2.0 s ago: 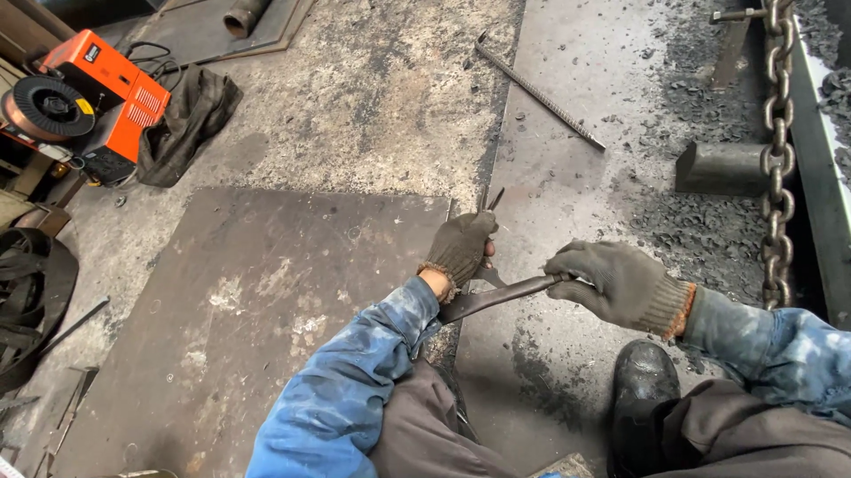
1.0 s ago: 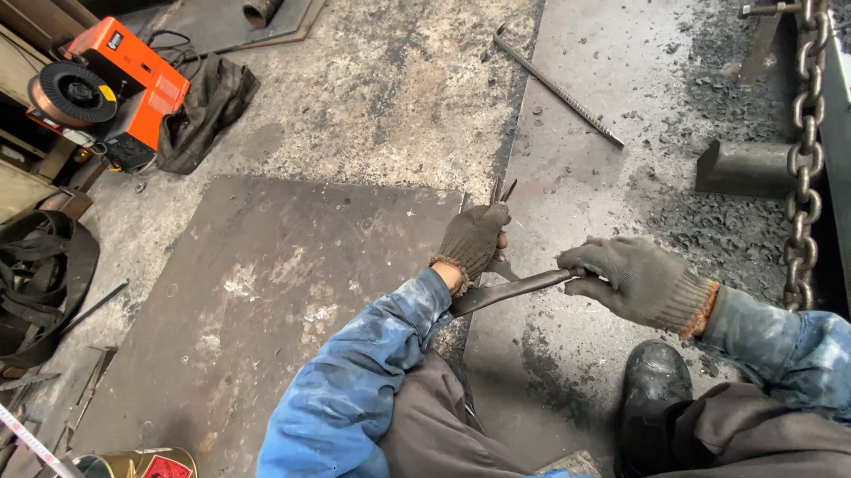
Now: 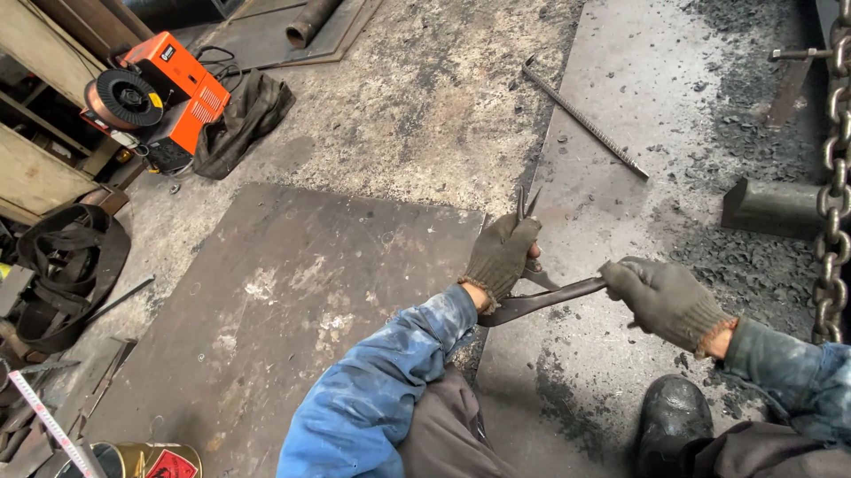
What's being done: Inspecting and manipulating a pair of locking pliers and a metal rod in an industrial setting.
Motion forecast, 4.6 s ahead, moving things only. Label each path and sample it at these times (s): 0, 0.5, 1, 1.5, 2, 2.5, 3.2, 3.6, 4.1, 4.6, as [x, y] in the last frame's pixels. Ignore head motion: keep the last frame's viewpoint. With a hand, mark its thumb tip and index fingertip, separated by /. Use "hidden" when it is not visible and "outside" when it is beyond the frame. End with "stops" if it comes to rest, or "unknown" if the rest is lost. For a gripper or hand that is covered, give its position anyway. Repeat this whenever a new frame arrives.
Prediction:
left hand: [535, 221]/[535, 237] [536, 225]/[536, 238] [539, 225]/[536, 234] [551, 234]/[544, 250] [539, 227]/[533, 241] [534, 229]/[535, 245] [537, 227]/[536, 244] [537, 226]/[536, 240] [534, 228]/[539, 241] [528, 230]/[535, 242]
right hand: [604, 274]/[616, 300] [593, 300]/[603, 293] [592, 300]/[595, 299] [589, 330]/[608, 326] [592, 299]/[601, 316] [590, 318]/[591, 294] [591, 309]/[598, 300] [598, 298]/[600, 291] [609, 295]/[604, 282] [614, 284]/[607, 273]

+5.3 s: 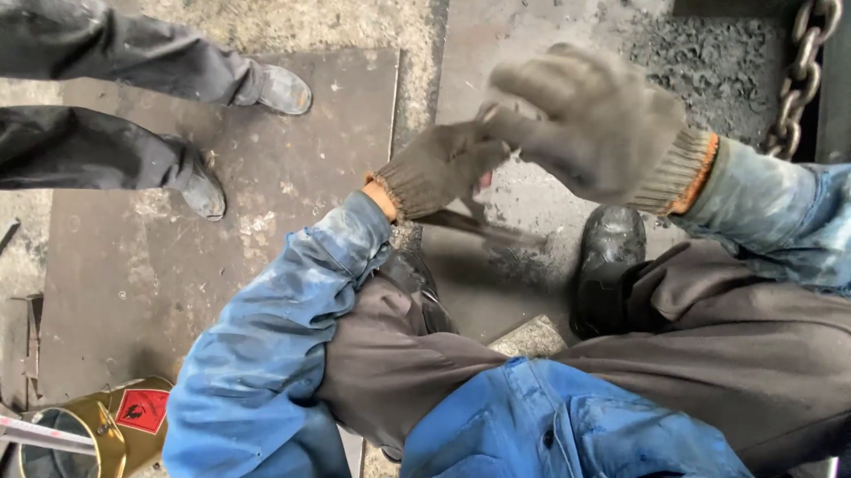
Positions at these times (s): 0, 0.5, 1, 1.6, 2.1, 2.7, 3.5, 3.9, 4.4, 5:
steel locking pliers: [473, 206] [468, 210] [473, 165] [525, 194] [515, 210] [505, 183] [517, 154] [512, 168] [519, 156] [458, 182]
left hand: [500, 142]/[503, 151] [478, 179]/[467, 173] [485, 141]/[463, 144] [445, 208]/[444, 184] [507, 250]/[495, 159] [488, 219]/[484, 160] [523, 194]/[494, 150] [440, 191]/[437, 185] [517, 114]/[497, 125] [468, 63]/[458, 103]
right hand: [500, 129]/[490, 96] [569, 132]/[545, 129] [551, 190]/[541, 96] [632, 107]/[555, 85] [604, 71]/[541, 70] [567, 175]/[505, 156] [565, 136]/[532, 99] [573, 146]/[517, 87] [568, 138]/[520, 72] [557, 164]/[499, 141]

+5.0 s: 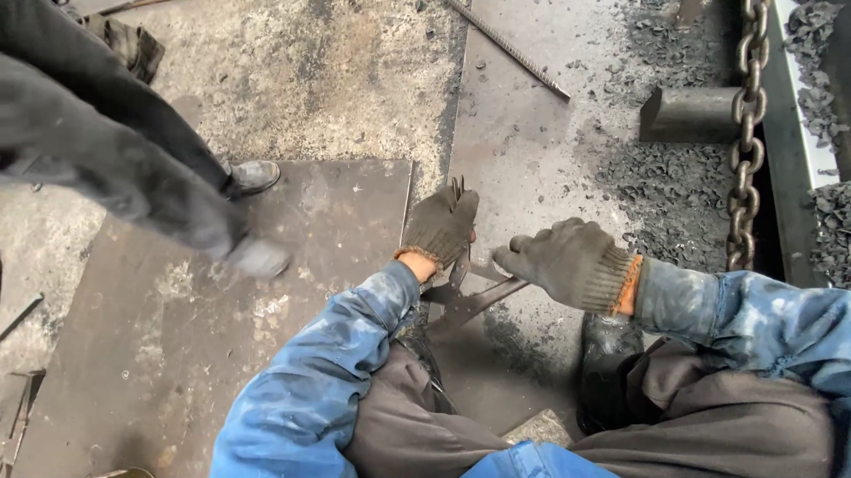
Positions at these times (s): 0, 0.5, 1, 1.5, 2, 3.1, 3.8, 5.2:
steel locking pliers: [465, 276] [454, 259] [451, 268] [449, 272] [462, 249] [515, 231] [463, 267] [489, 262]
left hand: [475, 194]/[467, 219] [443, 181]/[435, 192] [447, 184]/[430, 197] [445, 183]/[431, 202] [449, 178]/[445, 197] [503, 216]/[496, 218] [436, 177]/[452, 185] [443, 192]/[482, 198]
right hand: [542, 267]/[497, 248] [521, 233]/[533, 252] [519, 267]/[516, 245] [522, 264]/[512, 242] [530, 237]/[542, 229] [558, 187]/[580, 223] [533, 253]/[530, 233] [527, 328]/[516, 293]

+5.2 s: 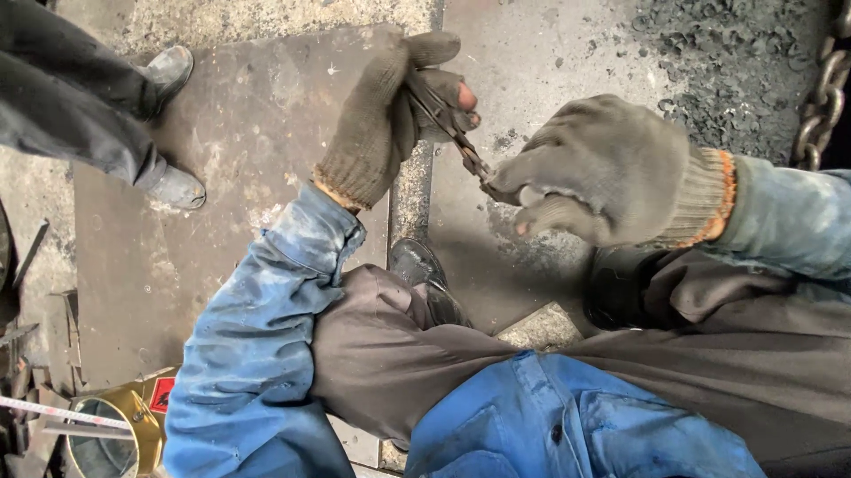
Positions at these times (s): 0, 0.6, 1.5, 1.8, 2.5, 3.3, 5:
steel locking pliers: [465, 149] [513, 179] [518, 157] [504, 144] [504, 170] [511, 160] [476, 155]
left hand: [380, 49]/[449, 46] [527, 151]/[536, 120] [543, 223]/[527, 129] [514, 201]/[497, 142] [480, 212]/[479, 164] [487, 229]/[496, 167] [489, 112]/[501, 98]
right hand: [523, 234]/[507, 186] [532, 154]/[527, 138] [550, 118]/[544, 112] [556, 104]/[560, 71] [551, 181]/[531, 112] [557, 121]/[551, 69] [551, 147]/[521, 115]

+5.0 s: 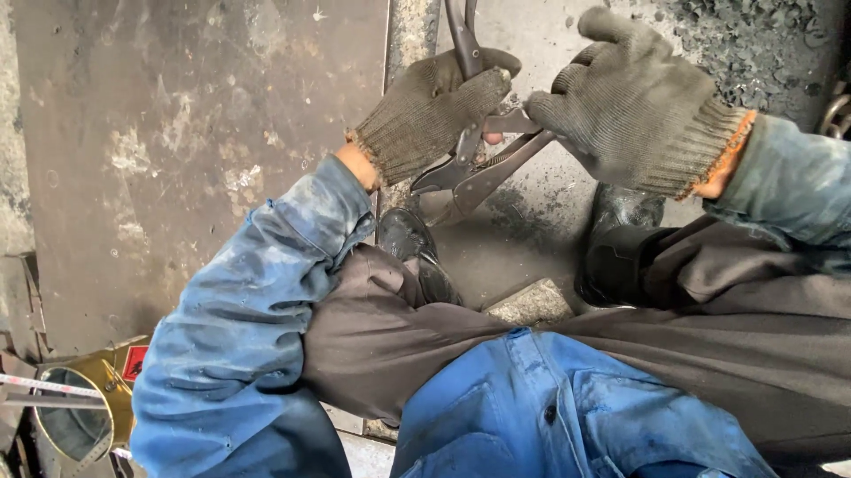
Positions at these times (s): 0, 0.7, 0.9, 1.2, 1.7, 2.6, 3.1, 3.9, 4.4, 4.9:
steel locking pliers: [483, 133] [500, 124] [508, 108] [514, 89] [519, 71] [520, 62] [522, 60] outside outside outside
left hand: [502, 85]/[514, 71] [457, 68]/outside [475, 73]/outside [430, 41]/[444, 22] [445, 74]/[456, 68] [452, 66]/[457, 63] [448, 65]/[457, 56] [515, 57]/outside [585, 16]/outside outside/[524, 30]
right hand: [563, 129]/[534, 92] [583, 136]/[562, 110] [580, 138]/[570, 107] [575, 128]/[583, 100] [585, 119]/[598, 97] [570, 107]/[586, 76] [575, 105]/[588, 74] [554, 57]/[580, 79] [524, 55]/[541, 42] [509, 66]/outside

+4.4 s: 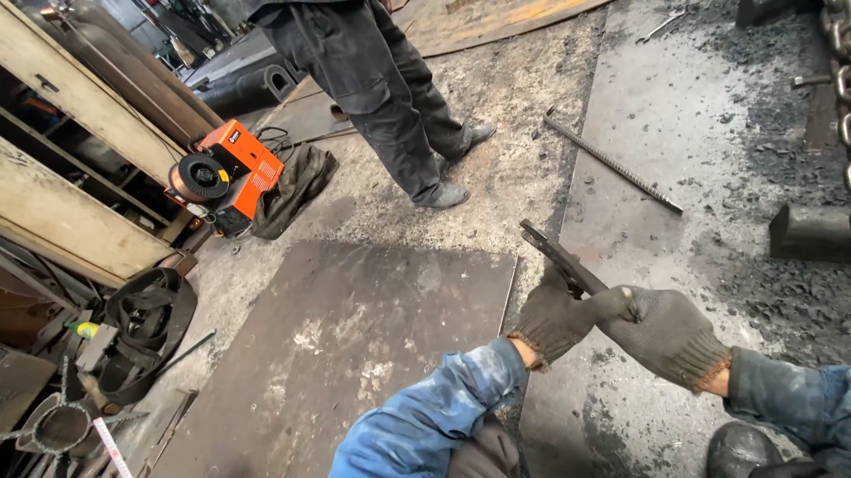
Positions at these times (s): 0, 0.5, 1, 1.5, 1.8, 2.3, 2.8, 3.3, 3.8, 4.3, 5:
steel locking pliers: [576, 272] [572, 277] [594, 298] [598, 305] [596, 302] [598, 306] [590, 318] [593, 334] [603, 345] [593, 346] [591, 340]
left hand: [626, 302]/[578, 269] [616, 290]/[598, 303] [631, 313]/[601, 270] [585, 276]/[564, 251] [554, 260]/[562, 247] [555, 270]/[565, 258] [547, 278]/[556, 269] [571, 300]/[570, 306] [618, 387]/[599, 335] [567, 372]/[572, 348] [562, 364]/[570, 344]
right hand: [598, 316]/[610, 314] [589, 319]/[607, 281] [601, 350]/[607, 330] [610, 349]/[636, 338] [625, 347]/[643, 333] [635, 348]/[650, 330] [635, 344]/[648, 323] [636, 339]/[648, 316] [638, 349]/[616, 315] [624, 362]/[628, 316] [630, 326]/[638, 328]

